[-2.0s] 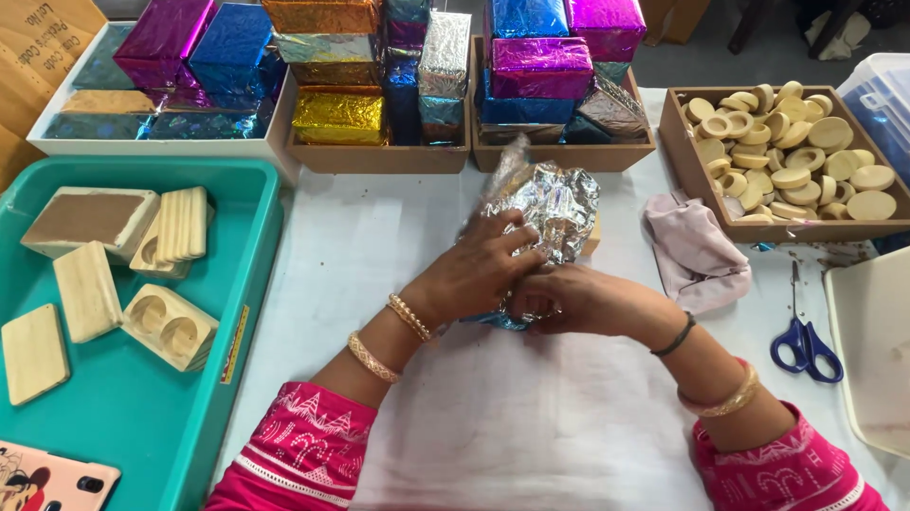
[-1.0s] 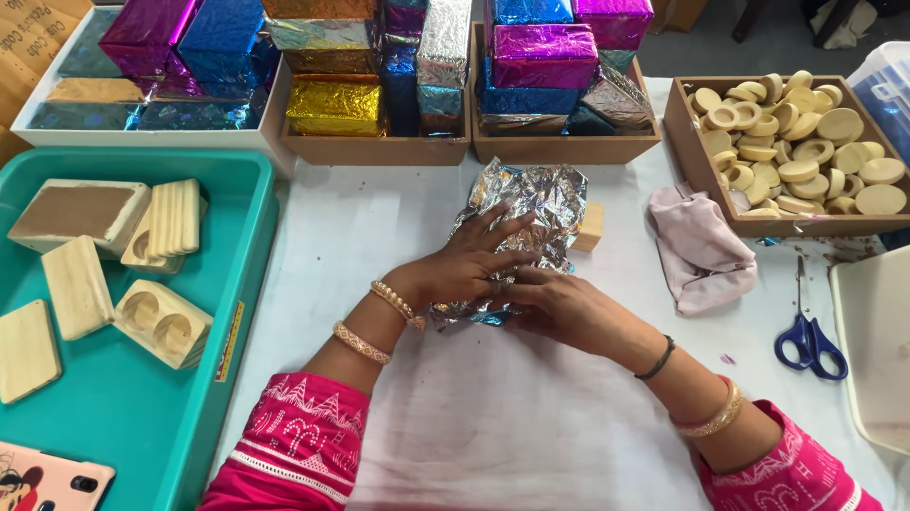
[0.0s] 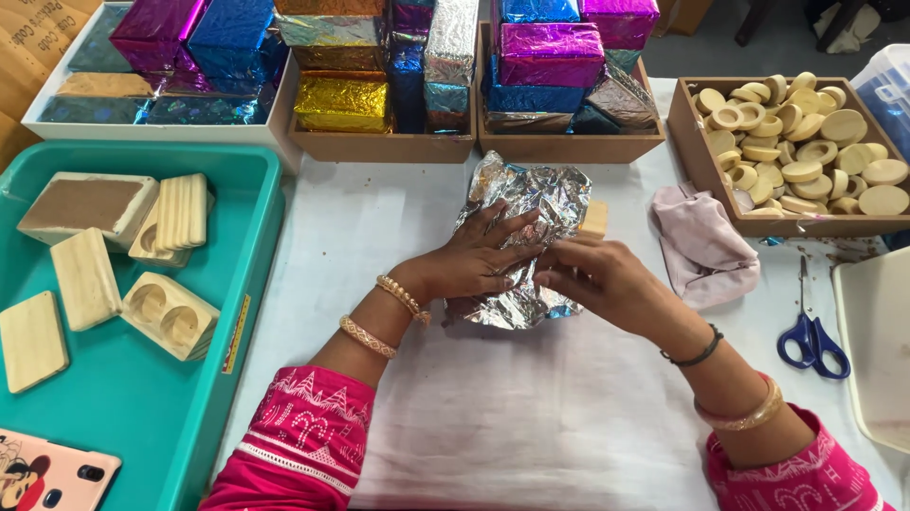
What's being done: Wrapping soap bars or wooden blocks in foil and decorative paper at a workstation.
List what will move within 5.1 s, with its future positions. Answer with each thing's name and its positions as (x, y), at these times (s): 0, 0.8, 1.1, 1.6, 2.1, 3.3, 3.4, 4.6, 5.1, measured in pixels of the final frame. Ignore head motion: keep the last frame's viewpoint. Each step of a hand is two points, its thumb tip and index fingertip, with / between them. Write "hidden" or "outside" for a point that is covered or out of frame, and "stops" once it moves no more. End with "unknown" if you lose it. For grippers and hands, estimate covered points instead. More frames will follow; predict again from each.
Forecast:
blue and silver foil sheet: (523, 241) (517, 243) (519, 247) (520, 250) (515, 250) (521, 256) (523, 256) (549, 289) (542, 283)
rectangular wooden block: (593, 220) (593, 220) (593, 220) (596, 219) (610, 217) (560, 214) (557, 224) (559, 254) (543, 255)
left hand: (514, 284)/(545, 247) (512, 315)/(544, 251) (512, 323)/(553, 260) (517, 334)/(555, 272) (519, 336)/(560, 265) (561, 325)/(591, 296) (564, 322)/(596, 301) (541, 245)/(549, 230) (509, 218)/(500, 153)
right hand: (537, 289)/(546, 279) (566, 351)/(561, 338) (564, 251)/(586, 232) (596, 215)/(602, 193) (604, 247)/(623, 199) (554, 247)/(575, 210) (559, 253)/(573, 214) (557, 288)/(553, 242) (554, 288)/(558, 238)

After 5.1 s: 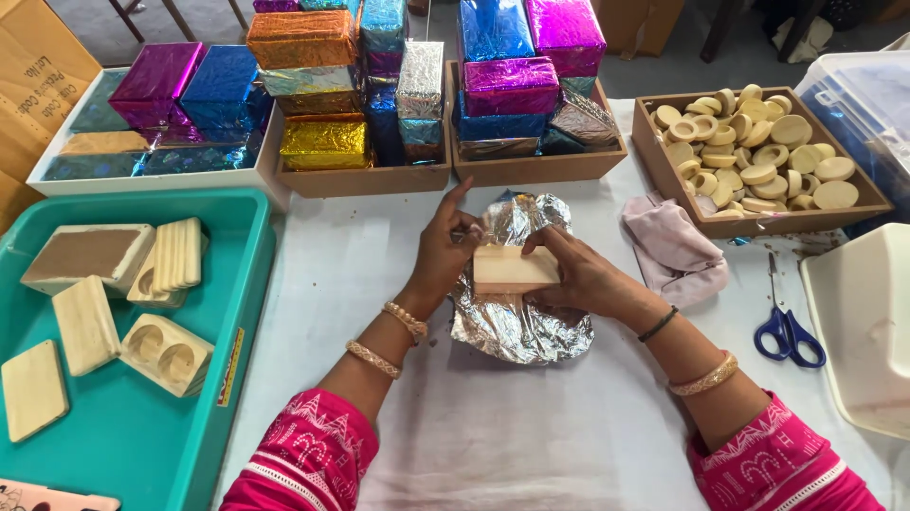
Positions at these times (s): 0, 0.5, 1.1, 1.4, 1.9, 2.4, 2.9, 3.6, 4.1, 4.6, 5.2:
left hand: (484, 238)/(470, 179) (472, 234)/(478, 230) (458, 222)/(462, 211) (461, 227)/(462, 220) (455, 250)/(474, 254) (503, 288)/(494, 277) (504, 313)/(503, 281) (503, 272)/(495, 263) stops
right hand: (531, 301)/(530, 254) (543, 272)/(541, 228) (525, 303)/(533, 247) (529, 282)/(541, 233) (561, 267)/(547, 249) (554, 298)/(555, 281) (545, 292)/(541, 277) (540, 271)/(539, 260) (533, 272)/(529, 261) (531, 271)/(525, 260) (528, 281)/(517, 260)

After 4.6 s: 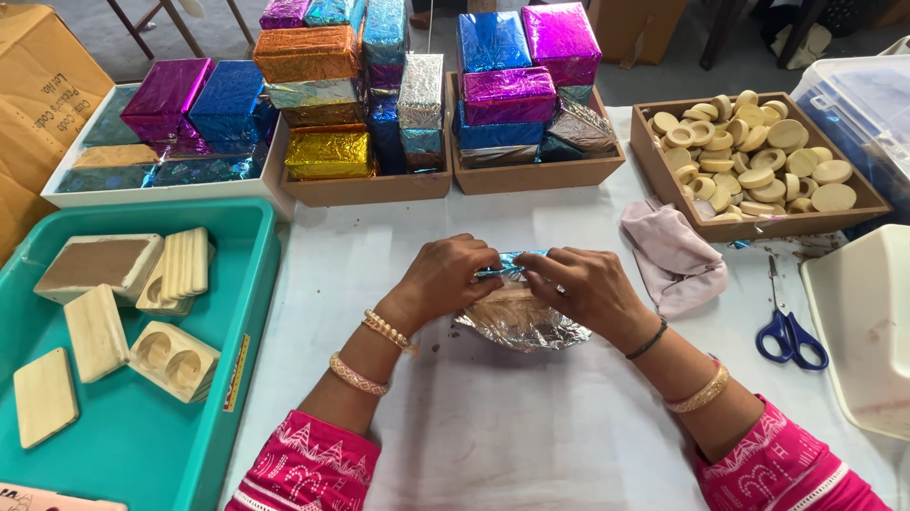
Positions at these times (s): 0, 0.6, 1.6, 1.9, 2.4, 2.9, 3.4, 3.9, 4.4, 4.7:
blue and silver foil sheet: (515, 292) (517, 291) (520, 293) (519, 292) (515, 291) (519, 291) (524, 290) (520, 290) (527, 266) (532, 262)
left hand: (500, 282)/(492, 271) (498, 281)/(491, 270) (497, 286)/(493, 270) (483, 313)/(489, 305) (456, 309)/(476, 309) (510, 290)/(500, 249) (506, 303)/(510, 251) (499, 308)/(511, 248) (502, 279)/(516, 222) (504, 277)/(521, 220)
right hand: (529, 275)/(524, 263) (527, 284)/(515, 264) (536, 266)/(537, 257) (540, 262)/(534, 260) (553, 308)/(551, 298) (554, 310)/(550, 302) (546, 271)/(555, 258) (541, 302)/(528, 254) (550, 274)/(551, 229) (586, 241)/(575, 224)

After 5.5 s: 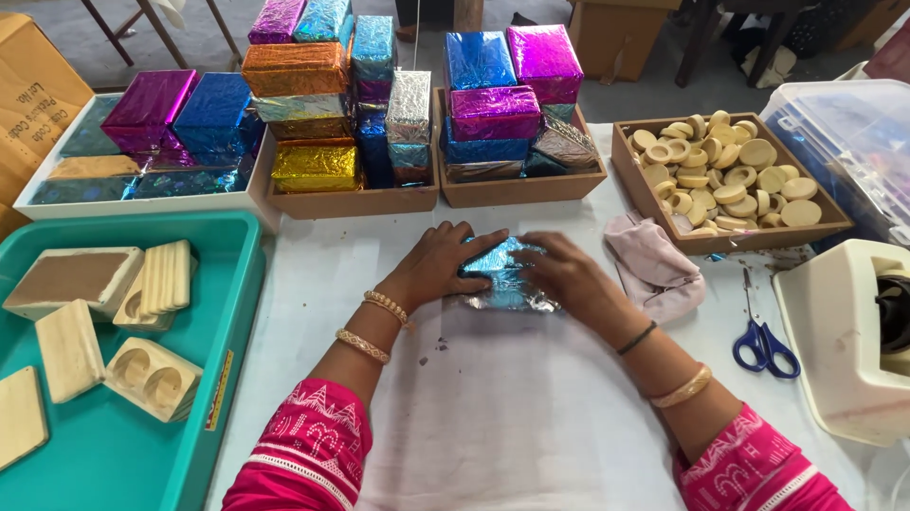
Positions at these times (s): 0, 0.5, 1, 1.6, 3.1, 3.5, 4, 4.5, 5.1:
blue and silver foil sheet: (503, 273) (494, 272) (494, 272) (509, 262) (503, 257) (506, 256) (516, 257) (517, 258) (508, 259)
left hand: (488, 288)/(506, 231) (427, 258)/(445, 241) (467, 267)/(469, 257) (493, 298)/(489, 295) (481, 238)/(473, 234) (480, 230)/(481, 225) (501, 268)/(510, 257) (499, 270)/(507, 264) (498, 266)/(493, 259)
right hand: (536, 269)/(522, 249) (527, 288)/(506, 261) (528, 286)/(505, 261) (535, 287)/(512, 264) (532, 250)/(528, 231) (529, 251)/(524, 227) (550, 240)/(552, 225) (564, 241)/(573, 222) (529, 262)/(515, 248)

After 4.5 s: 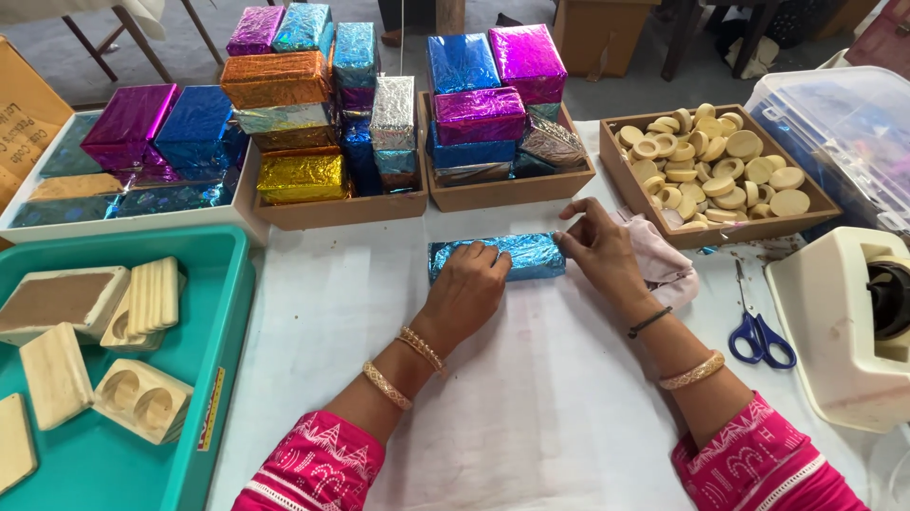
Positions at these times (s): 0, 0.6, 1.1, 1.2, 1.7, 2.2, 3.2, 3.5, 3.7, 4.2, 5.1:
blue and silver foil sheet: (509, 257) (500, 259) (481, 262) (480, 261) (479, 261) (490, 260) (486, 264) (500, 264) stops
left hand: (491, 270)/(499, 264) (490, 266)/(484, 260) (441, 244)/(429, 246) (441, 250)/(425, 262) (436, 277)/(426, 285) (482, 260)/(483, 254) (465, 215)/(465, 215) (499, 224)/(497, 228) (489, 228)/(486, 232) (493, 243)/(491, 240) (479, 230)/(479, 218)
right hand: (555, 238)/(564, 218) (521, 261)/(507, 248) (507, 266)/(503, 257) (506, 264)/(503, 257) (505, 264)/(505, 256) (506, 265)/(504, 256) (507, 265)/(506, 254) (507, 268)/(506, 247) stops

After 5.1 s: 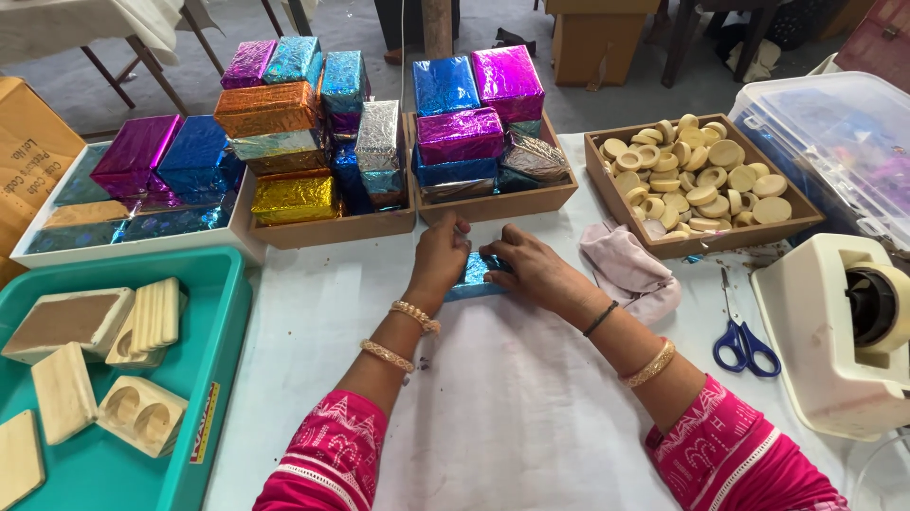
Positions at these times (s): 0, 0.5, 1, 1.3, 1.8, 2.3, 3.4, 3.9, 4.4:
blue and silver foil sheet: (479, 275) (488, 273) (489, 227) (501, 219) (496, 245) (491, 258) (489, 262) stops
left hand: (464, 241)/(464, 230) (478, 292)/(473, 240) (479, 269)/(459, 227) (502, 262)/(468, 222) (499, 250)/(486, 211) (494, 239)/(488, 230) (494, 231)/(490, 224) (483, 224)/(486, 218) (474, 240)/(465, 238)
right hand: (487, 278)/(483, 254) (498, 260)/(497, 236) (484, 274)/(518, 298) (500, 239)/(499, 226) (507, 260)/(504, 219) (505, 276)/(500, 237) (499, 236)/(518, 205) (501, 242)/(500, 213) (498, 245)/(493, 212)

